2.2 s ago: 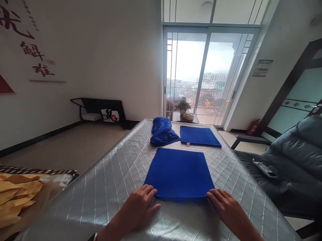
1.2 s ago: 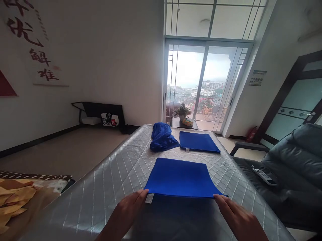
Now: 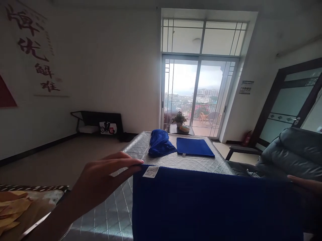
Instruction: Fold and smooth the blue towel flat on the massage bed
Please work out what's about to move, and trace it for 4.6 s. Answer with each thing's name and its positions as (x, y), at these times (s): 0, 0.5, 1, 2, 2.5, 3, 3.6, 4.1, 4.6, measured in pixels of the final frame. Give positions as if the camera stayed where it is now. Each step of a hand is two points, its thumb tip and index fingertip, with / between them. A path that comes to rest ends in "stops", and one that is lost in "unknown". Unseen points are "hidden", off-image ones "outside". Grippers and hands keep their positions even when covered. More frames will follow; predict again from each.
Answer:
folded blue towel: (214, 208) (199, 157) (195, 140) (194, 147) stops
left hand: (140, 170)/(144, 163) (176, 129)/(173, 133) (180, 145)/(182, 144) (180, 153)/(180, 154) (180, 152)/(180, 152) (177, 150)/(177, 149) (167, 149)/(167, 149) (157, 130)/(157, 131) (170, 148)/(168, 149)

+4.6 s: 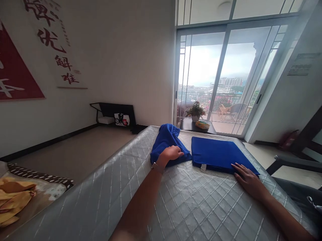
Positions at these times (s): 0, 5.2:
blue towel with white tag: (169, 144) (187, 238)
left hand: (183, 154)/(180, 156) outside

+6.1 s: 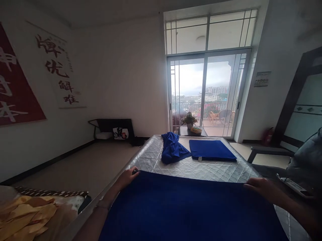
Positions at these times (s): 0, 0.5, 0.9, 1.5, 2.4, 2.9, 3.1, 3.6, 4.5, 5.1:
left hand: (140, 172)/(139, 173) (145, 167)/(145, 168) (143, 165)/(143, 166) (142, 166)/(143, 164) (194, 178)/(193, 172) (162, 172)/(160, 166) (158, 172)/(155, 166) (151, 171)/(148, 165) stops
right hand: (244, 183)/(249, 189) (235, 175)/(236, 177) (239, 174)/(239, 174) (244, 176)/(241, 175) (214, 183)/(213, 174) (216, 182)/(215, 173) (215, 180)/(215, 173) (190, 179)/(192, 171) (233, 178)/(234, 172) (189, 178)/(192, 171)

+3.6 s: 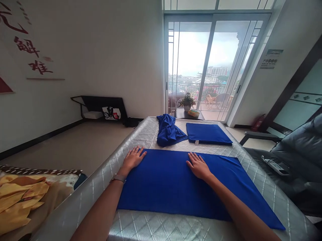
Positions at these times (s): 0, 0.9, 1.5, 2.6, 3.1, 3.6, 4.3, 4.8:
left hand: (146, 153)/(143, 147) (145, 153)/(143, 147) (145, 152)/(143, 147) (177, 156)/(174, 149) (171, 156)/(169, 149) unknown
right hand: (186, 161)/(188, 154) (228, 160)/(229, 154) (185, 160)/(188, 153) (227, 162)/(230, 157) (227, 163)/(230, 157) (227, 162)/(230, 157) (189, 159)/(191, 152) (213, 161)/(214, 155)

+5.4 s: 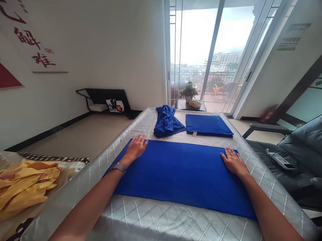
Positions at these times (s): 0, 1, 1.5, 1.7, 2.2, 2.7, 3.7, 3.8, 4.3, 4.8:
left hand: (148, 141)/(146, 135) (150, 143)/(146, 138) (140, 142)/(136, 137) (140, 142)/(136, 137) unknown

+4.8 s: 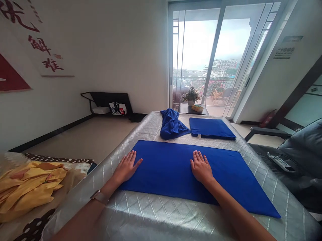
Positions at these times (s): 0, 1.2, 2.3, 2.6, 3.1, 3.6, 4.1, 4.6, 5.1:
left hand: (141, 161)/(135, 152) (154, 164)/(152, 153) (129, 179)/(125, 165) (129, 179)/(126, 164) (138, 172)/(136, 159) (188, 175)/(185, 161) (137, 166)/(132, 156) (137, 163)/(130, 155) (192, 161)/(188, 152)
right hand: (191, 161)/(193, 153) (191, 174)/(193, 163) (244, 199)/(240, 184) (248, 200)/(246, 186) (245, 191)/(244, 178) (188, 169)/(191, 159) (217, 175)/(219, 164) (240, 177)/(237, 170) (189, 159)/(190, 151)

